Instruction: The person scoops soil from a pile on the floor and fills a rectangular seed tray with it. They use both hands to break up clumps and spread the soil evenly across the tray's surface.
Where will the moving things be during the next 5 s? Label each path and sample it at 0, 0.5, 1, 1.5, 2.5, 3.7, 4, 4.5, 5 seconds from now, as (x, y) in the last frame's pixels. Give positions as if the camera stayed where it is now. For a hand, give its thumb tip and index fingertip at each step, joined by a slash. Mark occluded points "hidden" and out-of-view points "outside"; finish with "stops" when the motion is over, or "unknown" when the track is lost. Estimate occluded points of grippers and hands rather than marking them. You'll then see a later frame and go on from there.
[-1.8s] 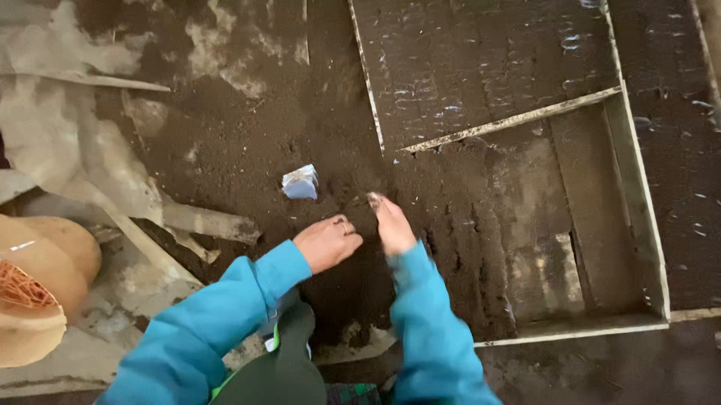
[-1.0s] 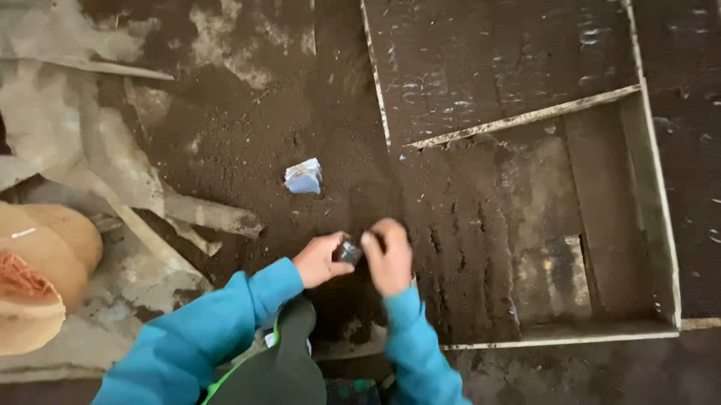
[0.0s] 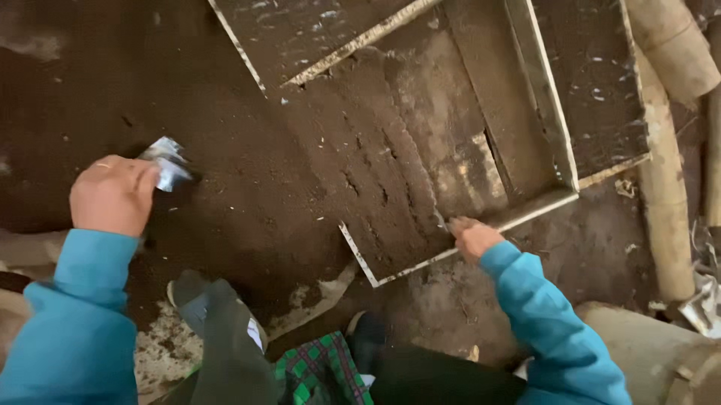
small clear plastic seedling bag: (167, 172) (187, 200) (251, 223) (254, 227) (260, 228) (448, 222) hidden hidden hidden
small clear plastic seedling bag: hidden hidden hidden hidden hidden (169, 175) (159, 171) (180, 190) (248, 224)
left hand: (154, 171)/(148, 168) (170, 195)/(173, 193) (252, 217)/(250, 216) (250, 221)/(256, 221) (268, 236)/(268, 228) (158, 172)/(149, 170) (135, 166)/(135, 163) (148, 192)/(156, 196) (253, 231)/(249, 234)
right hand: (456, 243)/(450, 224) (232, 139)/(223, 75) (238, 136)/(245, 141) (222, 125)/(239, 134) (278, 238)/(263, 194) (459, 234)/(446, 218) (366, 168)/(354, 151) (200, 109)/(211, 112) (243, 159)/(257, 161)

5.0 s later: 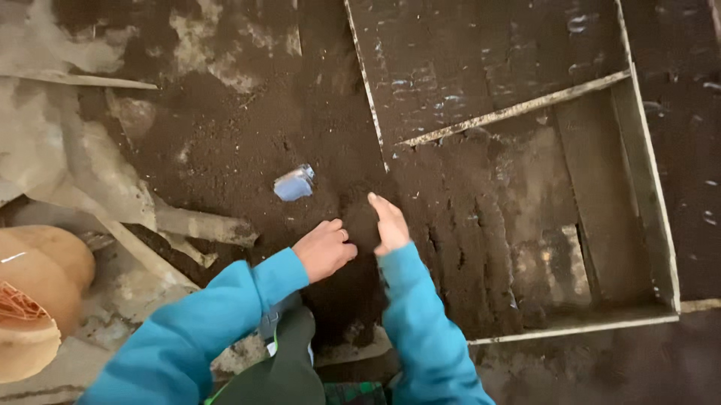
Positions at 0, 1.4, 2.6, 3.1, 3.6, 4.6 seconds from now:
small clear plastic seedling bag: (349, 247) (360, 243) (412, 266) (522, 297) hidden hidden
small clear plastic seedling bag: hidden hidden hidden (298, 193) (297, 189) (366, 239)
left hand: (352, 255)/(347, 256) (360, 253)/(356, 252) (364, 252)/(372, 221) (292, 188)/(279, 196) (285, 185)/(279, 185) (355, 248)/(357, 244)
right hand: (369, 194)/(372, 199) (361, 261)/(365, 220) (418, 274)/(413, 258) (531, 314)/(519, 290) (451, 212)/(450, 178) (352, 186)/(358, 193)

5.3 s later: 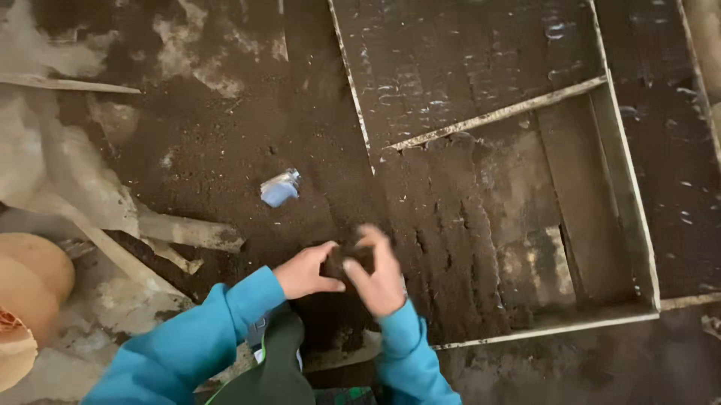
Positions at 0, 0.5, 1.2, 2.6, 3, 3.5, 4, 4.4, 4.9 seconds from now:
small clear plastic seedling bag: (341, 262) (340, 257) (509, 259) hidden hidden hidden hidden hidden hidden
small clear plastic seedling bag: hidden hidden hidden (322, 249) (348, 233) (342, 238) (349, 239) (337, 271) (334, 265)
left hand: (351, 288)/(346, 250) (341, 272)/(331, 271) (289, 203)/(282, 162) (329, 239)/(332, 237) (353, 238)/(350, 238) (343, 250)/(346, 242) (345, 249)/(341, 247) (341, 289)/(338, 265) (339, 281)/(330, 278)
right hand: (349, 262)/(363, 228) (352, 228)/(355, 224) (506, 269)/(507, 252) (316, 131)/(330, 104) (344, 147)/(342, 154) (340, 191)/(346, 196) (376, 237)/(373, 212) (361, 259)/(385, 241) (347, 247)/(343, 241)

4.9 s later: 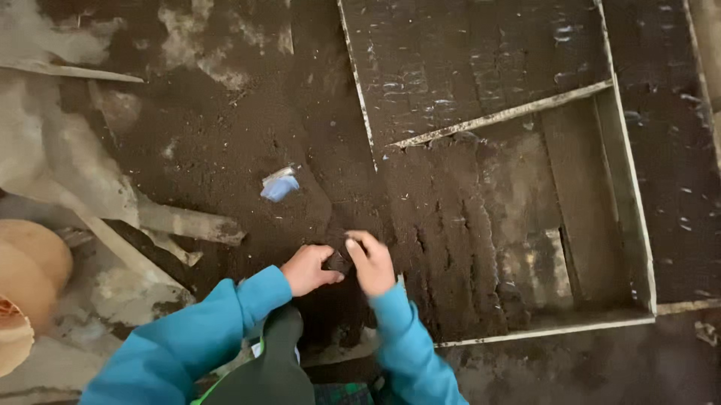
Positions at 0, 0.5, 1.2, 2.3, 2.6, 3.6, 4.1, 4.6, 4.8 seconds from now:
small clear plastic seedling bag: (336, 260) (446, 266) hidden hidden hidden hidden hidden hidden hidden
small clear plastic seedling bag: hidden hidden (289, 183) (350, 271) (356, 275) (343, 257) (353, 247) (347, 232) (346, 229)
left hand: (341, 276)/(332, 272) (330, 221)/(335, 205) (274, 185)/(270, 180) (348, 262)/(350, 265) (353, 272)/(350, 278) (343, 251)/(348, 251) (354, 251)/(350, 246) (344, 246)/(336, 246) (345, 241)/(336, 242)
right hand: (349, 242)/(346, 236) (457, 277)/(449, 253) (472, 243)/(475, 220) (397, 244)/(391, 241) (396, 219)/(381, 215) (368, 182)/(364, 189) (384, 177)/(375, 198) (352, 172)/(352, 183) (374, 210)/(369, 201)

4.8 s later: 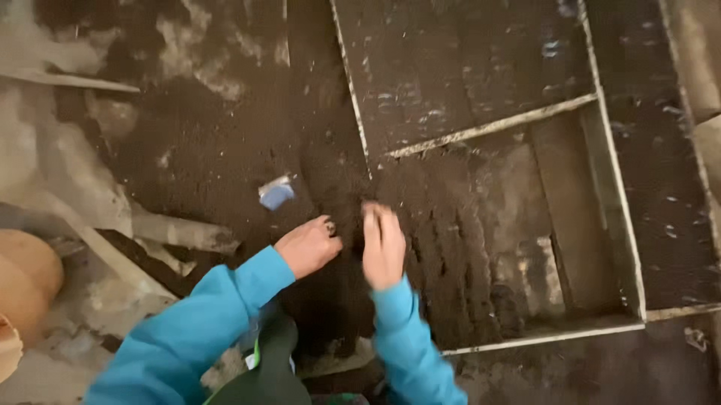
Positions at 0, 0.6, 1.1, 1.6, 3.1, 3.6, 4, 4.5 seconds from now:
small clear plastic seedling bag: (340, 237) (327, 270) (456, 266) (497, 271) hidden hidden hidden hidden
small clear plastic seedling bag: hidden hidden hidden (276, 201) (350, 252) (345, 237) (345, 237) (336, 267)
left hand: (339, 250)/(330, 251) (332, 283)/(320, 277) (314, 218)/(319, 193) (268, 196)/(261, 193) (348, 250)/(346, 252) (341, 251)/(335, 247) (342, 244)/(334, 242) (338, 283)/(341, 264)
right hand: (368, 219)/(363, 209) (336, 250)/(332, 241) (459, 271)/(455, 254) (494, 286)/(492, 261) (359, 183)/(351, 179) (329, 176)/(337, 184) (371, 225)/(365, 209) (328, 277)/(334, 274)

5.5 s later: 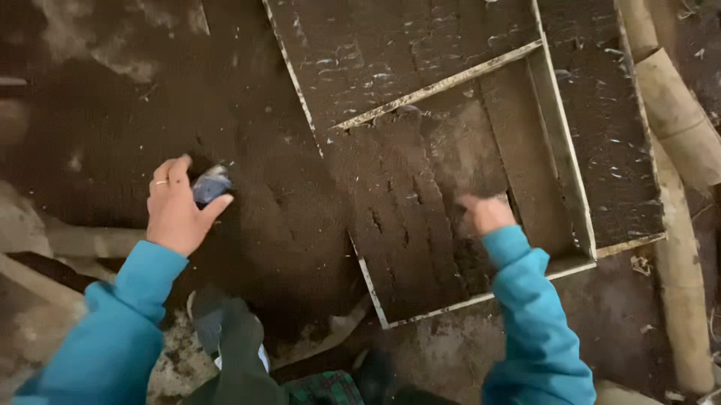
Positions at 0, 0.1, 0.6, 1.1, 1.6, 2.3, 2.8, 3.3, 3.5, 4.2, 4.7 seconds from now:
small clear plastic seedling bag: hidden (214, 196) (207, 189) (253, 224) (254, 259) (298, 249) (294, 234) (289, 222) (286, 250) (283, 262) (448, 218)
left hand: (224, 199)/(185, 161) (216, 191)/(205, 190) (195, 188)/(190, 186) (239, 213)/(243, 212) (249, 254)/(254, 250) (297, 245)/(297, 245) (298, 245)/(294, 239) (285, 233)/(276, 233) (293, 257)/(289, 251) (292, 275)/(279, 278) (298, 269)/(297, 216)
right hand: (469, 216)/(463, 206) (464, 237)/(459, 228) (360, 186)/(352, 170) (269, 167)/(269, 171) (259, 255)/(262, 264) (280, 165)/(287, 170) (289, 164)/(306, 159) (309, 201)/(304, 183) (302, 253)/(293, 218) (295, 242)/(283, 238) (446, 219)/(440, 202)

